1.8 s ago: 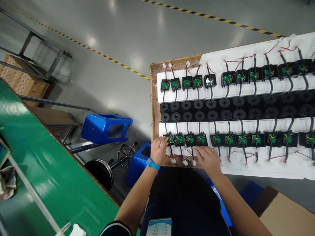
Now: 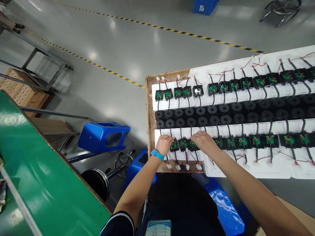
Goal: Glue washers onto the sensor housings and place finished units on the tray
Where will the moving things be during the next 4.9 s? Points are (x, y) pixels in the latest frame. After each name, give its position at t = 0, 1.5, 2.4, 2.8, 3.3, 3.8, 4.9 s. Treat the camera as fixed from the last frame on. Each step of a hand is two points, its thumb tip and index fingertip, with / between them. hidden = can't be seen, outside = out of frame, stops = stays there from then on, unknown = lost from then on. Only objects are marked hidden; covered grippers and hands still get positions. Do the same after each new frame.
left hand: (174, 140)/(173, 137) (172, 174)/(170, 174) (168, 154)/(168, 152) (182, 158)/(181, 152) (183, 160)/(181, 155) (183, 179)/(185, 172) (167, 160)/(167, 158)
right hand: (189, 140)/(190, 137) (180, 157)/(183, 155) (196, 160)/(198, 156) (192, 165)/(193, 162) (192, 166)/(194, 164) (193, 165)/(195, 162) (190, 161)/(191, 159)

